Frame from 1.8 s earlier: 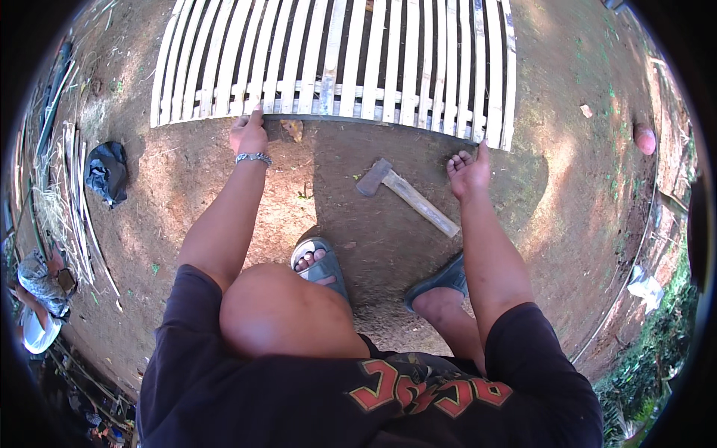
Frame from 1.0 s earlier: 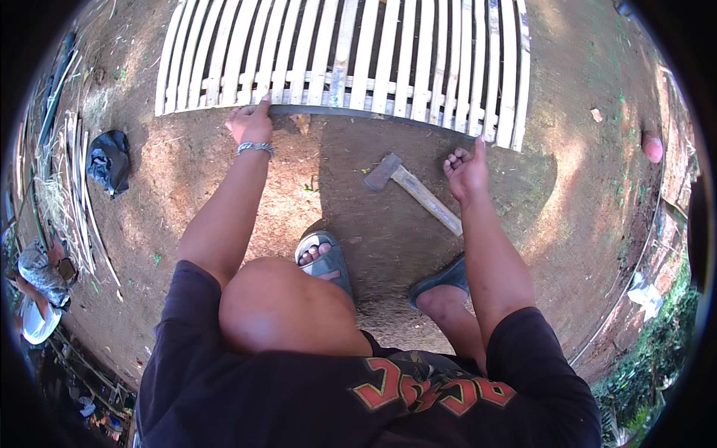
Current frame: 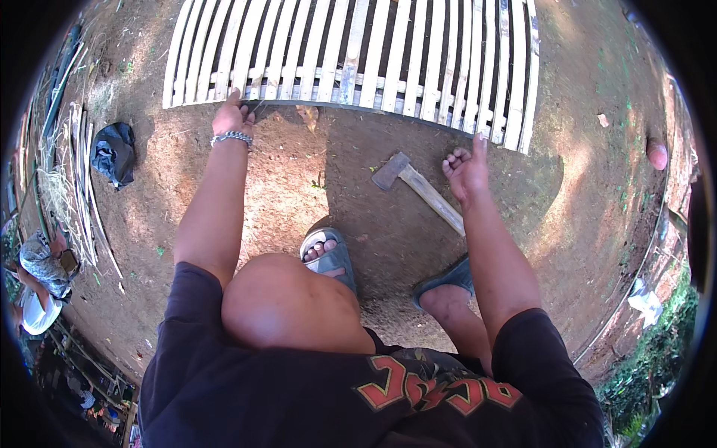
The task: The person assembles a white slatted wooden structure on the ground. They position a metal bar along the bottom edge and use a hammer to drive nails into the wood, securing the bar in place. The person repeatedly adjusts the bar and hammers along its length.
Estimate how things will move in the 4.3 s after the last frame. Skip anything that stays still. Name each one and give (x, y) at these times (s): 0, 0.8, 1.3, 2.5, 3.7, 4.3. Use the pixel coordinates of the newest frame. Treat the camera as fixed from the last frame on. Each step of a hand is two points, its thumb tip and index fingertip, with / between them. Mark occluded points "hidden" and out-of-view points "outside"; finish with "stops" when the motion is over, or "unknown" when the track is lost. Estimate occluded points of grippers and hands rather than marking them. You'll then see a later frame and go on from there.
wooden-handled hatchet hammer: (414, 183) (414, 183) (414, 183) (426, 182) (480, 133) (462, 148)
long gray metal bar: (365, 110) (354, 112) (352, 109) (317, 108) stops
left hand: (235, 90)/(238, 96) (230, 96)/(229, 99) (228, 92)/(229, 96) (397, 139)/(416, 95) (388, 136)/(419, 95) unknown
right hand: (476, 135)/(481, 141) (461, 138)/(471, 140) (457, 141)/(471, 141) (443, 229)/(451, 206) (486, 181)/(492, 162) (486, 179)/(488, 158)

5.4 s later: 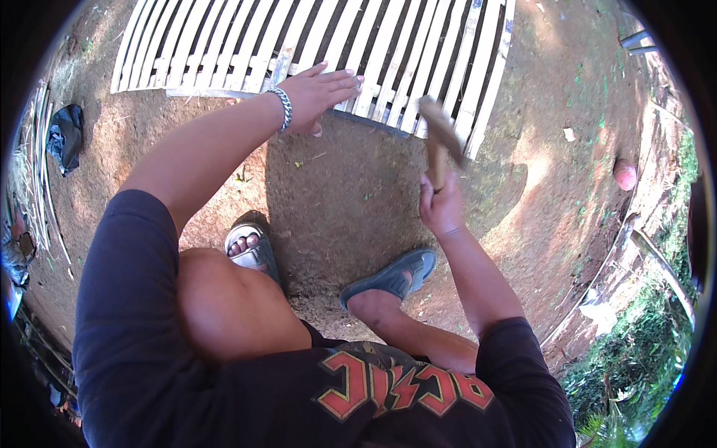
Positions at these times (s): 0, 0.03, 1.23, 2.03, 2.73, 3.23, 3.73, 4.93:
wooden-handled hatchet hammer: (438, 142) (415, 140) (396, 123) (408, 108) (411, 111) (396, 140) (397, 133) (386, 121)
right hand: (421, 176)/(433, 161) (418, 177)/(429, 163) (421, 173)/(423, 145) (423, 164)/(431, 144) (418, 170)/(429, 154) (404, 177)/(416, 168) (400, 181)/(411, 170) (406, 169)/(415, 151)

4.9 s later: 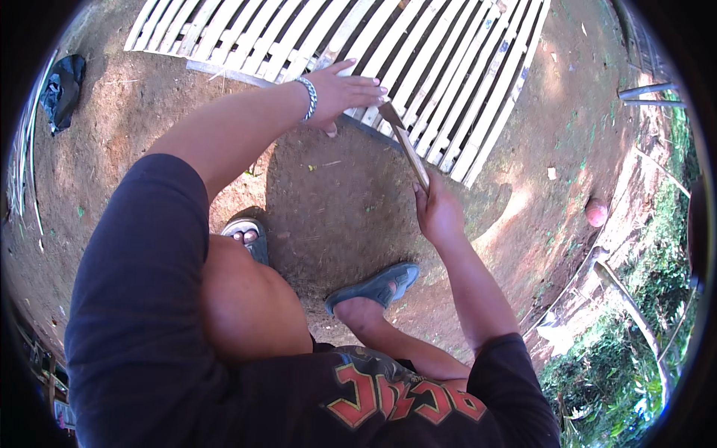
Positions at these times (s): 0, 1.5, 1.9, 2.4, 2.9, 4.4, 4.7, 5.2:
wooden-handled hatchet hammer: (403, 140) (399, 129) (399, 131) (388, 133) (397, 135) (387, 116) (384, 114) (365, 126)
left hand: (326, 130)/(380, 99) (314, 122)/(359, 86) (315, 119)/(364, 85) (315, 120)/(363, 87) (314, 120)/(362, 87) (298, 115)/(343, 75) stops
right hand: (414, 188)/(424, 173) (388, 176)/(401, 157) (388, 175)/(401, 162) (402, 182)/(409, 165) (395, 181)/(405, 165) (375, 164)/(386, 145) (373, 163)/(385, 147) (385, 168)/(392, 148)

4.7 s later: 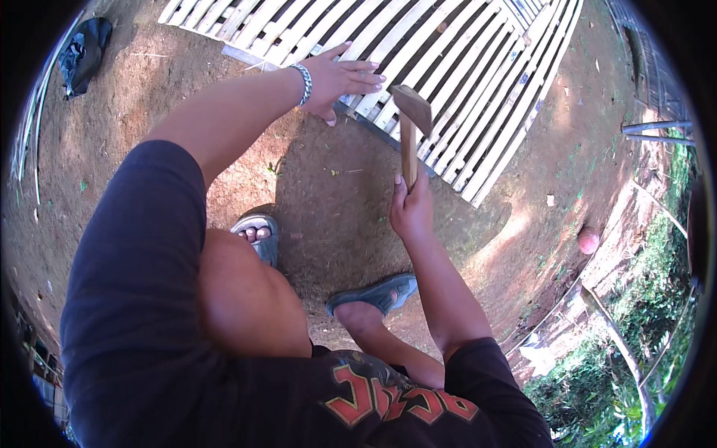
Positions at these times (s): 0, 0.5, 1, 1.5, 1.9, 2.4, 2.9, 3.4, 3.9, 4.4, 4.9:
wooden-handled hatchet hammer: (409, 131) (389, 140) (403, 133) (409, 147) (393, 135) (408, 131) (400, 117) (375, 119) (393, 116) (371, 131) (377, 123)
right hand: (394, 176)/(405, 161) (403, 182)/(411, 164) (410, 182)/(418, 166) (397, 187)/(408, 174) (389, 183)/(400, 178) (393, 180)/(403, 177) (379, 165)/(393, 148) (378, 167)/(390, 153) (401, 169)/(409, 150) stops

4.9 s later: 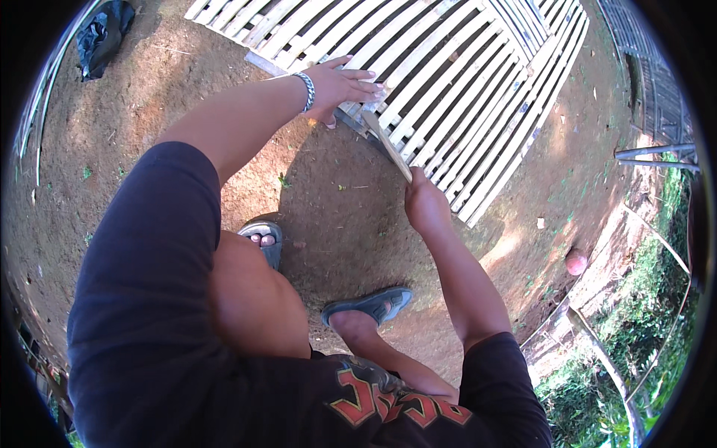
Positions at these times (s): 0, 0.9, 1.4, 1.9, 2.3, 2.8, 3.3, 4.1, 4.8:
wooden-handled hatchet hammer: (387, 143) (393, 143) (402, 136) (401, 131) (387, 116) (392, 115) (379, 126) (380, 117) (408, 117)
left hand: (327, 124)/(379, 98) (331, 125)/(381, 97) (327, 122)/(373, 93) (335, 161)/(339, 108) (334, 159)/(344, 108) stops
right hand: (405, 185)/(410, 174) (400, 186)/(410, 177) (395, 184)/(407, 178) (393, 180)/(404, 176) (394, 164)/(404, 150) (389, 163)/(398, 151) (400, 166)/(408, 150) (398, 166)/(406, 150) (392, 166)/(405, 156)

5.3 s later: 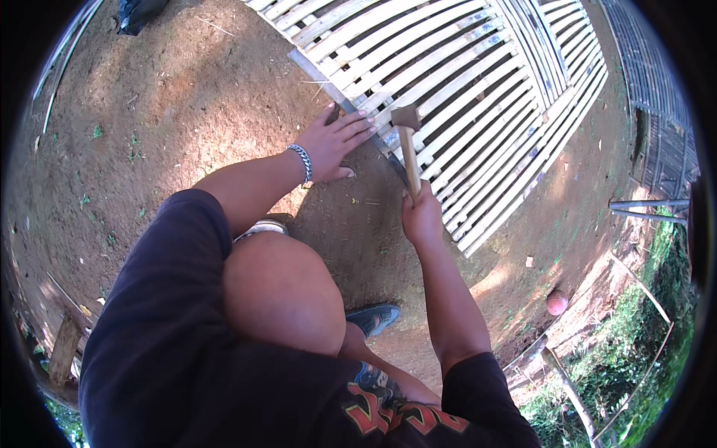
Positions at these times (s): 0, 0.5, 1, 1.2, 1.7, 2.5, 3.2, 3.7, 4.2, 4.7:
wooden-handled hatchet hammer: (408, 146) (414, 126) (394, 133) (410, 119) (383, 121) (425, 135) (389, 135) (399, 134) (402, 115) (418, 137)
long gray metal bar: (375, 140) (375, 140) (375, 140) (375, 140) (375, 140) (358, 113) stops
left hand: (350, 170)/(374, 125) (351, 168)/(364, 114) (348, 166)/(364, 116) (347, 165)/(363, 115) (347, 165)/(364, 116) (352, 102)/(333, 52) (356, 102)/(330, 44) stops
right hand: (408, 189)/(419, 181) (406, 175)/(419, 161) (403, 173)/(412, 161) (403, 170)/(414, 159) (405, 170)/(412, 151) (412, 188)/(426, 176) (406, 182)/(412, 159) (418, 176)/(423, 153) (417, 169)/(425, 151) (407, 180)/(419, 169)

